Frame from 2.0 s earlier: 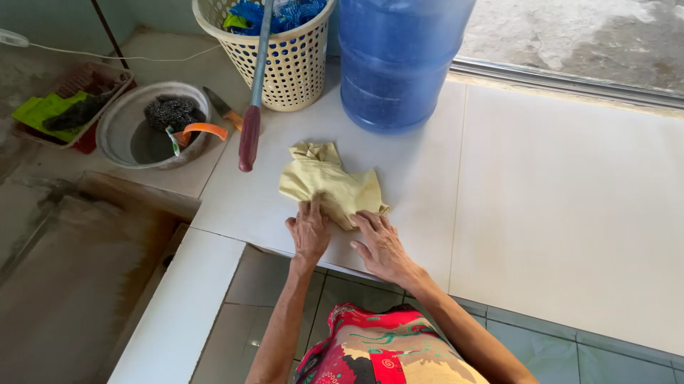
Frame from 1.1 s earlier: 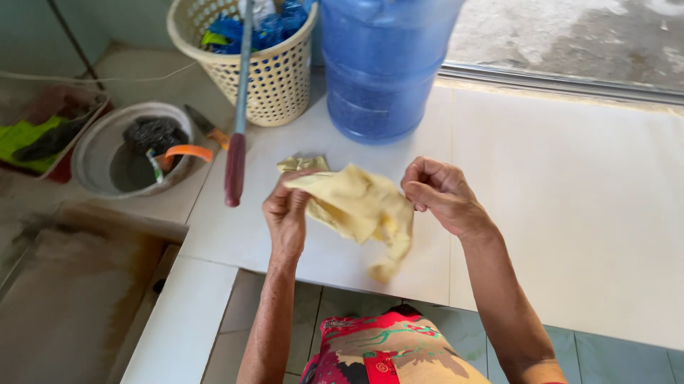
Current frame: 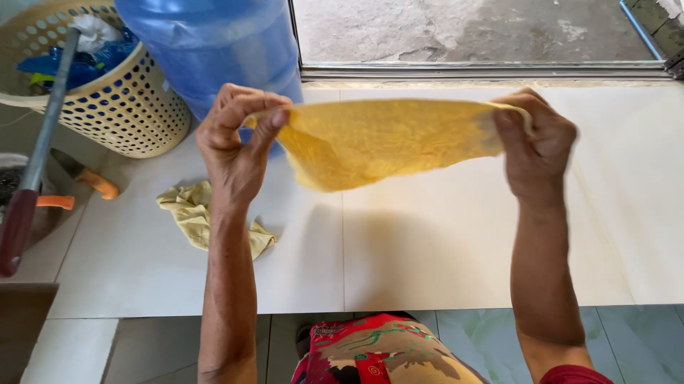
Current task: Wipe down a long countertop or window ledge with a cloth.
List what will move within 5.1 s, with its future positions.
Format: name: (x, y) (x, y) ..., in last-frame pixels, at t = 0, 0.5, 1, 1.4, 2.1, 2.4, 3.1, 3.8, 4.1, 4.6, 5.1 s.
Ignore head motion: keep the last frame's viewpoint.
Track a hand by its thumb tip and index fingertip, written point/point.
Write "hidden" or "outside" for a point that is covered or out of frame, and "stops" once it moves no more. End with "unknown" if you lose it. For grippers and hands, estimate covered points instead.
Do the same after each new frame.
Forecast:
yellow cleaning cloth: (379, 139) (397, 223) (393, 213) (410, 207) (439, 207) (399, 213) (400, 146) (392, 171) (384, 118) (376, 119) (377, 230)
left hand: (290, 110)/(284, 105) (345, 238)/(341, 236) (348, 208)/(326, 197) (359, 190)/(353, 191) (406, 198)/(405, 173) (368, 245)/(372, 230) (381, 147)/(387, 137) (380, 172)/(378, 168) (376, 112)/(373, 110) (365, 126)/(369, 110) (360, 260)/(365, 230)
right hand: (495, 107)/(490, 115) (467, 245)/(467, 249) (433, 200)/(447, 180) (459, 201)/(464, 188) (414, 223)/(431, 203) (411, 235)/(397, 227) (416, 152)/(410, 147) (392, 185)/(387, 162) (385, 131)/(384, 110) (379, 130)/(376, 111) (387, 252)/(377, 229)

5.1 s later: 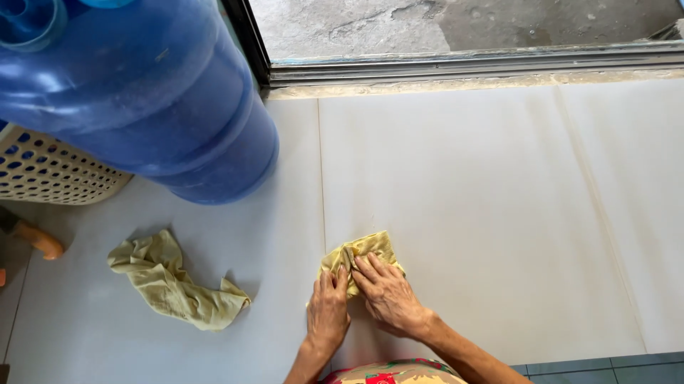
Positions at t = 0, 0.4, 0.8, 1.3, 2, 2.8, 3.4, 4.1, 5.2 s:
yellow cleaning cloth: (355, 267) (303, 206) (320, 216) (354, 342) (348, 253) (408, 330) (410, 204) (397, 298) (365, 109)
left hand: (336, 302)/(341, 268) (297, 220)/(292, 201) (306, 233)/(308, 210) (334, 369)/(341, 342) (331, 269)/(332, 256) (386, 361)/(396, 336) (393, 220)/(402, 206) (377, 320)/(387, 309) (348, 122)/(354, 116)
right hand: (366, 295)/(354, 267) (304, 226)/(297, 197) (327, 238)/(315, 214) (357, 369)/(349, 351) (349, 256)/(347, 253) (412, 349)/(407, 334) (412, 206)/(406, 203) (401, 310)/(396, 305) (369, 111)/(364, 111)

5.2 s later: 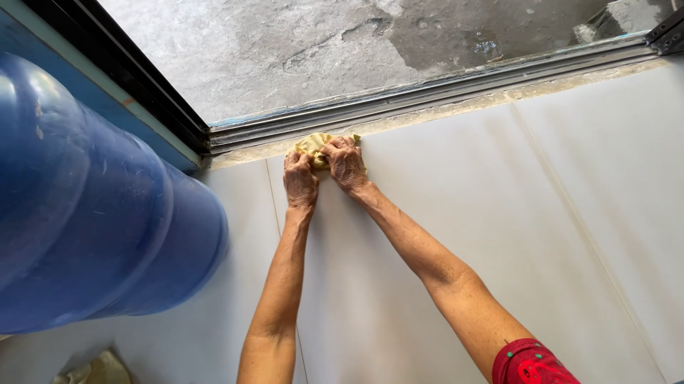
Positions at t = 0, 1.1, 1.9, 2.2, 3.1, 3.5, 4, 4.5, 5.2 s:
yellow cleaning cloth: (323, 150) (379, 226) outside (410, 340) (363, 137) (378, 167) (443, 294) outside (436, 258)
left hand: (307, 168)/(312, 159) (363, 252)/(373, 239) outside (397, 369)/(405, 355) (351, 151)/(356, 146) (367, 182)/(371, 176) (428, 318)/(435, 309) outside (422, 278)/(430, 271)
right hand: (327, 152)/(323, 151) (388, 233)/(381, 230) outside (419, 351)/(412, 347) (369, 139)/(365, 135) (390, 169)/(382, 166) (455, 304)/(445, 298) outside (445, 267)/(437, 261)

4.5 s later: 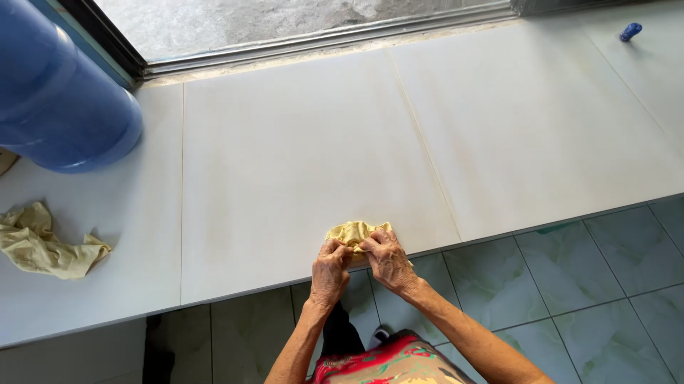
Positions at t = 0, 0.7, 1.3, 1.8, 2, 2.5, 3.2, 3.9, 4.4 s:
yellow cleaning cloth: (359, 238) (344, 154) (321, 78) (329, 88) (340, 114) (386, 188) (397, 225) (363, 110) (352, 72)
left hand: (348, 257)/(352, 249) (333, 171)/(338, 164) (311, 93)/(315, 87) (321, 95)/(325, 87) (333, 126)/(337, 119) (378, 205)/(382, 198) (390, 251)/(396, 239) (354, 126)/(356, 122) (345, 85)/(344, 79)
right hand: (368, 251)/(362, 245) (350, 161)/(345, 156) (326, 80)/(323, 80) (340, 92)/(333, 90) (351, 118)/(345, 115) (398, 197)/(391, 192) (406, 237)/(400, 232) (367, 116)/(363, 115) (355, 72)/(351, 71)

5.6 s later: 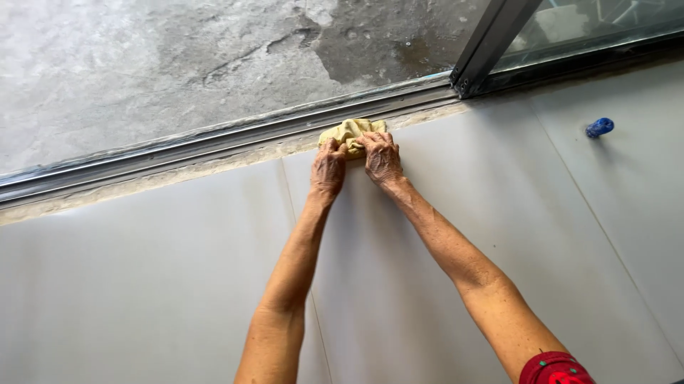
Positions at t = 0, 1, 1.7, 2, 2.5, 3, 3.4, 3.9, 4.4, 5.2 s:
yellow cleaning cloth: (353, 138) (337, 287) (321, 202) (333, 253) outside outside (390, 338) (368, 247) (345, 172) (388, 237)
left hand: (338, 152)/(340, 145) (318, 333)/(320, 303) (304, 227)/(310, 210) (315, 281)/(321, 263) outside outside (374, 363)/(381, 345) (353, 266)/(357, 255) (336, 181)/(335, 176) (363, 267)/(374, 245)
right hand: (368, 144)/(358, 138) (349, 323)/(338, 299) (335, 228)/(318, 205) (354, 272)/(332, 253) outside outside (405, 362)/(386, 336) (378, 275)/(363, 246) (351, 197)/(342, 169) (398, 263)/(385, 242)

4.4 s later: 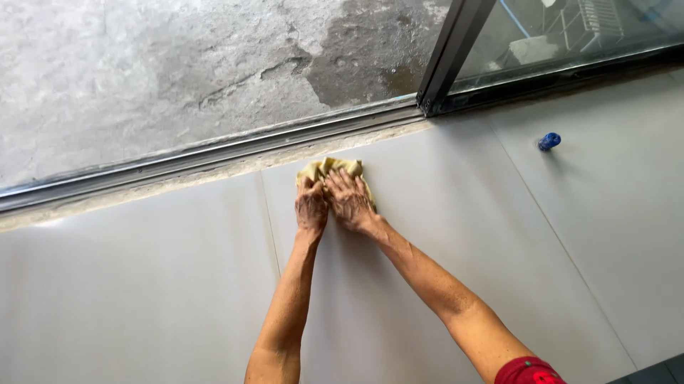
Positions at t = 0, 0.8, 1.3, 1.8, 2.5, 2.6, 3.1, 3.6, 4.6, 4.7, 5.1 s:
yellow cleaning cloth: (331, 179) (370, 237) (366, 208) (347, 147) (379, 229) (388, 248) (433, 355) outside (403, 211) (395, 196) (374, 164)
left hand: (323, 188)/(323, 183) (347, 265)/(357, 244) (354, 219)/(358, 207) (332, 161)/(338, 156) (366, 249)/(369, 241) (372, 271)/(377, 262) outside/(422, 375) outside (391, 224)/(394, 217) (384, 207)/(386, 201) (363, 175)/(366, 170)
right hand: (337, 203)/(329, 177) (380, 261)/(368, 242) (366, 230)/(362, 206) (344, 167)/(341, 147) (393, 248)/(374, 233) (404, 270)/(383, 252) (450, 381)/(426, 360) outside (406, 233)/(397, 209) (396, 218)/(389, 194) (380, 186)/(369, 161)

